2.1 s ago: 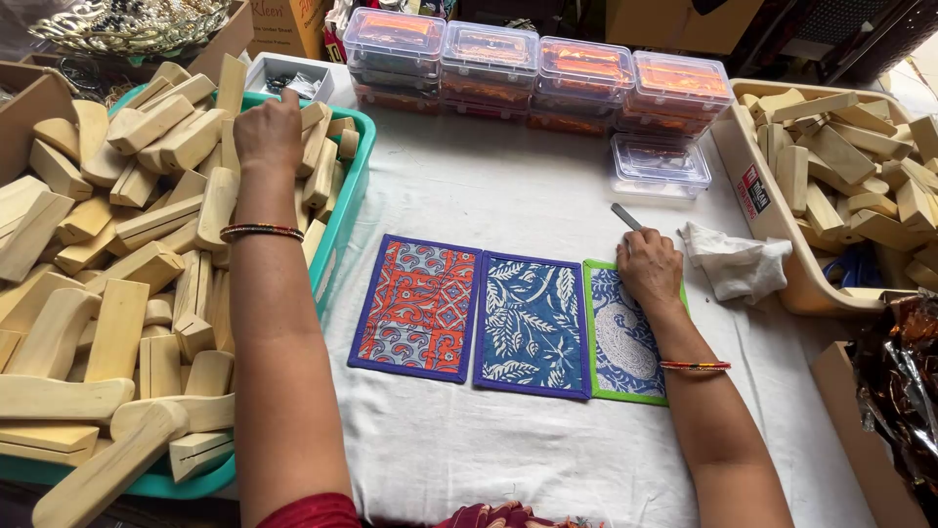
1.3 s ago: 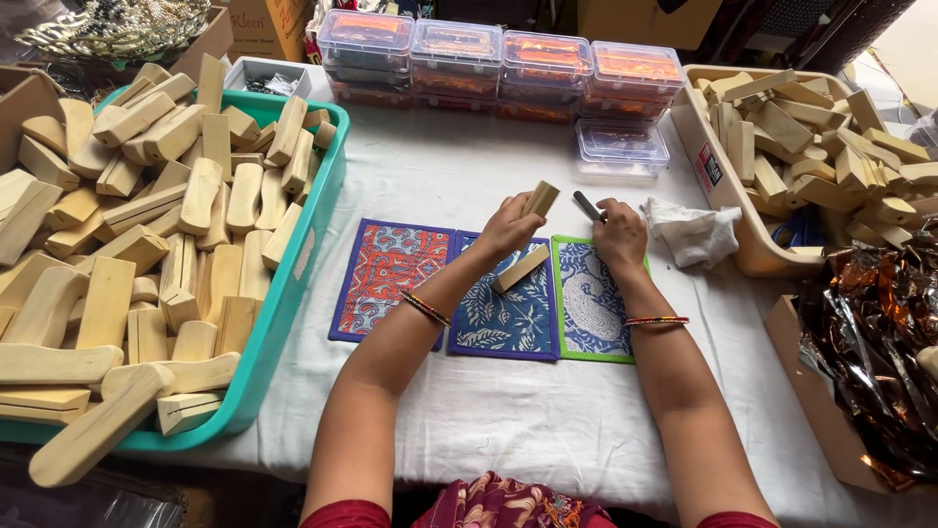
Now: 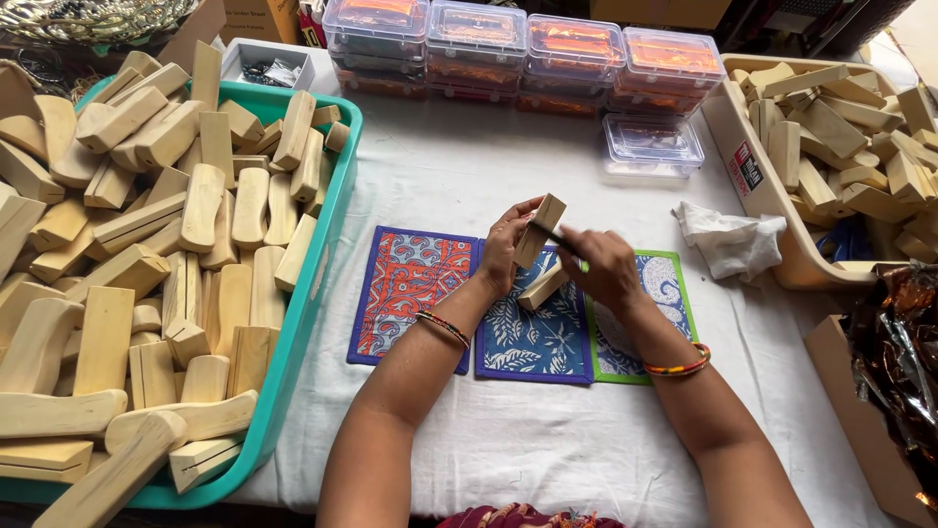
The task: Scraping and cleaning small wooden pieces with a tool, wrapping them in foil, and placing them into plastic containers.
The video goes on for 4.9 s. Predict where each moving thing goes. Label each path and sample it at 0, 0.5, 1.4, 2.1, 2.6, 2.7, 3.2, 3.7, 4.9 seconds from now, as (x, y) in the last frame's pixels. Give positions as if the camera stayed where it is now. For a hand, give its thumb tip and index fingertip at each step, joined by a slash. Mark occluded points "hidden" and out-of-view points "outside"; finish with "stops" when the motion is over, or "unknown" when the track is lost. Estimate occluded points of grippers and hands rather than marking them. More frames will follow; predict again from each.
flat metal scraping blade: (554, 238) (561, 212) (559, 219) (557, 219) (547, 234) (539, 245) (536, 252) (546, 231) (545, 239)
left hand: (526, 216)/(544, 199) (523, 217)/(541, 202) (485, 202)/(542, 206) (487, 204)/(540, 205) (487, 203)/(541, 207) (489, 202)/(541, 206) (494, 203)/(545, 205) (503, 203)/(544, 207) (529, 215)/(548, 204)
right hand: (559, 250)/(562, 229) (570, 230)/(574, 219) (560, 233)/(578, 245) (561, 234)/(574, 243) (554, 251)/(573, 257) (551, 257)/(572, 262) (543, 264)/(567, 265) (551, 246)/(570, 255) (551, 257)/(572, 263)

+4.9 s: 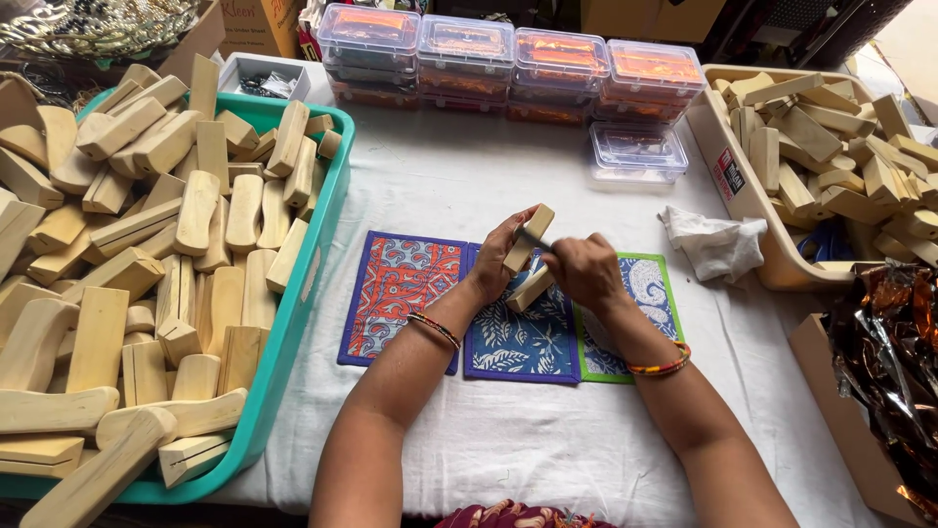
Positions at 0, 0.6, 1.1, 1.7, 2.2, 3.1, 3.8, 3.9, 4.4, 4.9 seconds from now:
flat metal scraping blade: (535, 241) (539, 244) (527, 261) (550, 226) (546, 224) (548, 228) (556, 220) (536, 255) stops
left hand: (519, 217)/(538, 206) (522, 222)/(539, 214) (516, 219)/(527, 200) (524, 220)/(540, 207) (526, 222)/(545, 227) (523, 220)/(540, 210) stops
right hand: (541, 258)/(563, 264) (545, 259)/(566, 262) (533, 274)/(557, 271) (554, 244)/(572, 255) (550, 243)/(565, 249) (554, 244)/(574, 253) (559, 236)/(574, 248) (544, 266)/(568, 268) stops

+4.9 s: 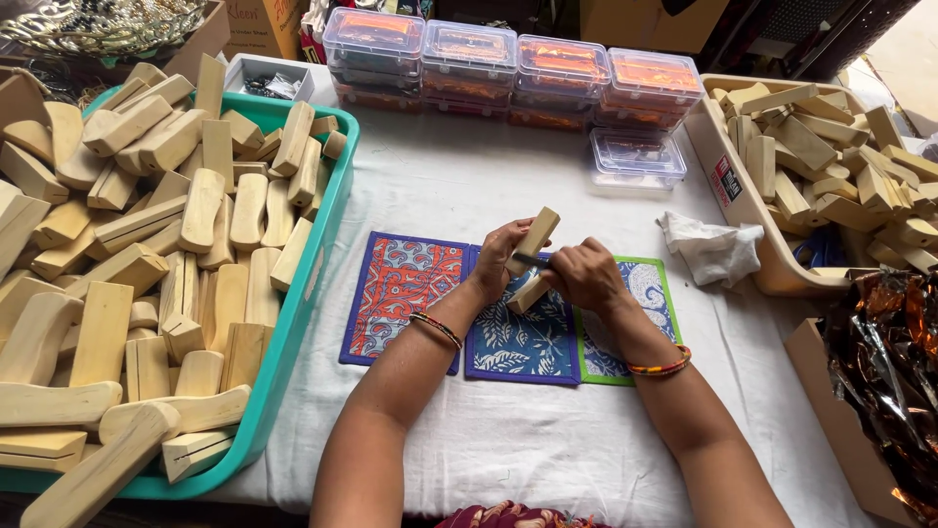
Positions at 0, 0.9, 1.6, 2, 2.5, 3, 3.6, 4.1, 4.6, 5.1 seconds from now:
flat metal scraping blade: (531, 261) (531, 260) (531, 258) (537, 244) (566, 219) (550, 238) (539, 247) (528, 261) stops
left hand: (523, 228)/(539, 216) (519, 221)/(536, 217) (503, 209)/(534, 210) (485, 209)/(537, 215) (542, 238)/(546, 219) (529, 229)/(541, 213) (490, 210)/(543, 210) (492, 211)/(541, 212) (525, 226)/(541, 220) (518, 216)/(543, 215)
right hand: (539, 271)/(564, 271) (537, 271)/(560, 271) (537, 271)/(564, 273) (543, 261)/(569, 268) (578, 232)/(581, 261) (563, 250)/(569, 270) (543, 264)/(569, 270) (535, 274)/(560, 279) (539, 279)/(563, 278) (538, 272)/(562, 276)

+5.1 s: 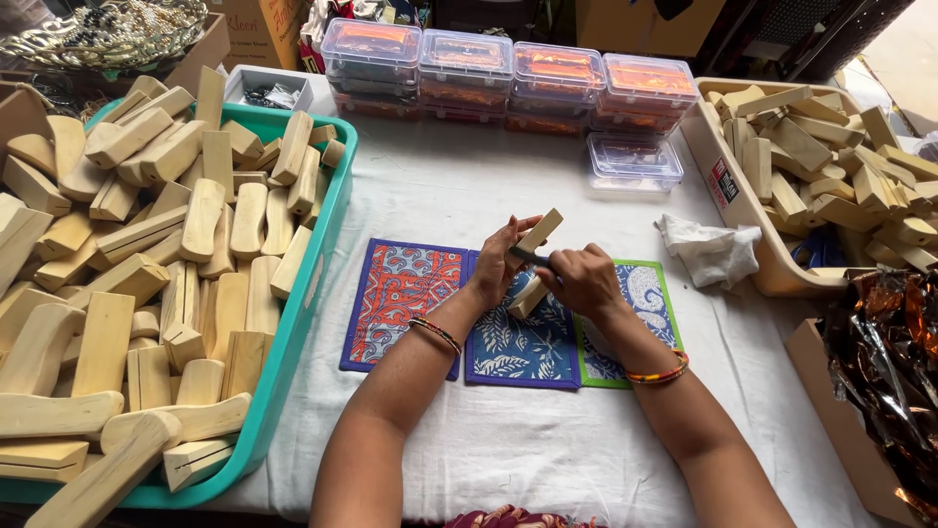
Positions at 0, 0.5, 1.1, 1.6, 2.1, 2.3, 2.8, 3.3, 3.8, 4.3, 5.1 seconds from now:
flat metal scraping blade: (531, 258) (566, 216) (550, 221) (526, 256) (502, 290) (502, 290) (527, 312) (581, 200) (552, 212) (531, 234) (541, 219)
slotted wooden handle piece: (535, 238) (527, 235) (525, 233) (526, 236) (515, 207) stops
slotted wooden handle piece: (529, 298) (529, 298) (529, 298) (529, 298) (529, 298) (529, 298) (529, 298) (582, 286) (525, 225) (525, 219) (517, 239)
left hand: (514, 215)/(540, 213) (513, 227)/(533, 219) (511, 225)/(527, 212) (529, 236)/(525, 221) outside outside outside/(678, 441) (567, 311)/(559, 287) (517, 228)/(513, 217) (531, 243)/(521, 209) (482, 215)/(527, 214)
right hand: (535, 270)/(560, 274) (569, 236)/(579, 250) (563, 231)/(565, 228) (542, 258)/(548, 261) (520, 285)/(517, 262) (525, 301)/(513, 277) (543, 305)/(542, 293) (589, 217)/(592, 215) (564, 232)/(566, 217) (541, 250)/(545, 235) (551, 235)/(559, 231)

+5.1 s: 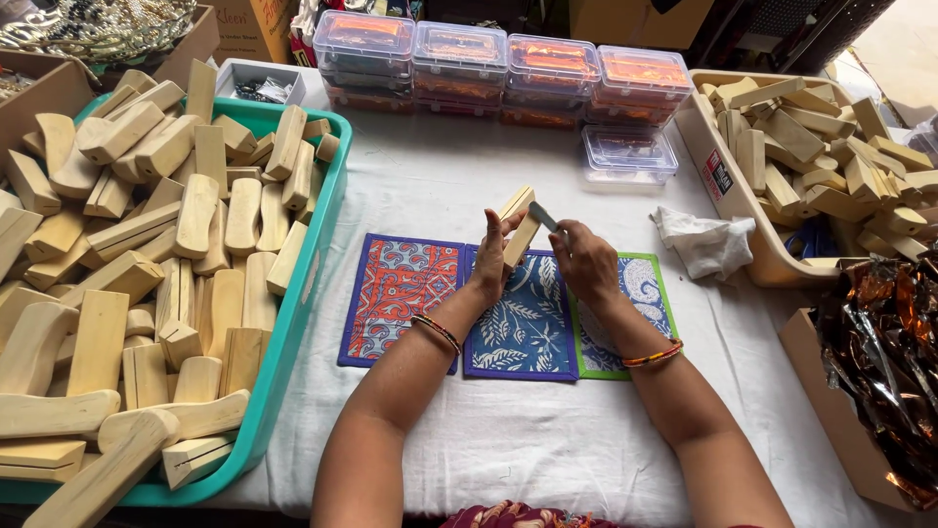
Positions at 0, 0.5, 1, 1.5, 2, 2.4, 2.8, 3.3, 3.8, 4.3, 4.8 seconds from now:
flat metal scraping blade: (544, 219) (541, 228) (526, 251) (517, 263) (528, 245) (530, 251) (557, 215) (534, 234) (538, 236) (529, 239) (532, 250)
left hand: (485, 214)/(529, 213) (491, 211)/(529, 221) (497, 212)/(525, 217) (515, 222)/(523, 215) (513, 220)/(523, 211) (516, 220)/(524, 211) (512, 220)/(527, 213) (509, 216)/(526, 202) (510, 219)/(527, 208) (508, 218)/(522, 207) (517, 224)/(529, 209)
right hand: (553, 235)/(561, 230) (549, 245)/(558, 244) (538, 262)/(553, 262) (527, 273)/(542, 271) (539, 254)/(543, 254) (537, 267)/(549, 264) (556, 235)/(568, 242) (540, 253)/(554, 256) (545, 251)/(554, 251) (537, 251)/(544, 248) (537, 265)/(552, 266)

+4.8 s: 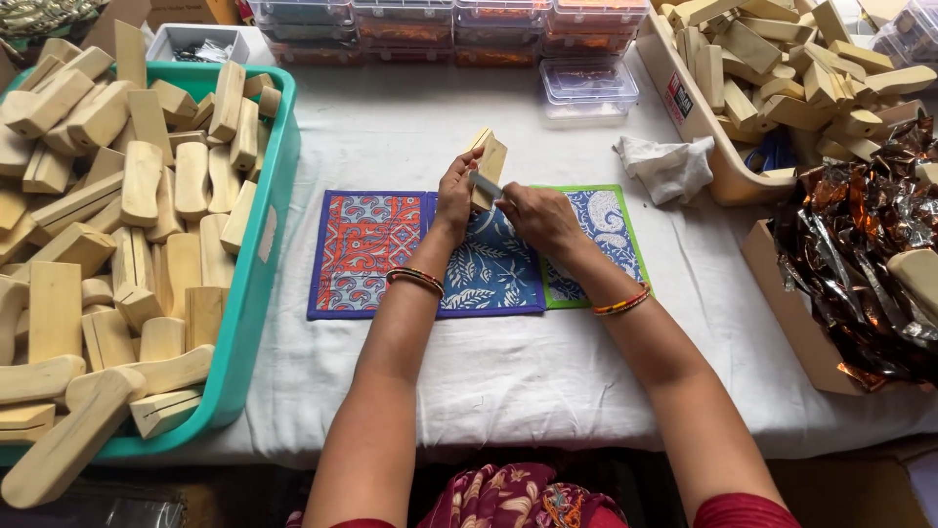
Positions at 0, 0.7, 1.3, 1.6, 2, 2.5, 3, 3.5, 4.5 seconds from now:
flat metal scraping blade: (487, 186) (493, 198) (515, 165) (503, 184) (517, 164) (527, 165) (496, 198) (491, 197) (543, 157)
slotted wooden handle piece: (487, 173) (494, 189) (493, 189) (491, 188) (490, 187) (495, 188) (492, 176) (490, 183) (521, 246)
left hand: (473, 165)/(483, 148) (479, 175)/(494, 162) (480, 173)/(498, 163) (479, 173)/(496, 163) (480, 170)/(498, 162) (485, 173)/(502, 165) (464, 159)/(491, 157) (473, 167)/(494, 159) (493, 188)/(478, 156)
right hand: (495, 202)/(511, 203) (505, 209)/(521, 212) (520, 183)/(532, 188) (512, 198)/(524, 204) (523, 183)/(535, 186) (525, 189)/(538, 197) (507, 208)/(509, 194) (507, 204)/(507, 212) (557, 171)/(552, 184)

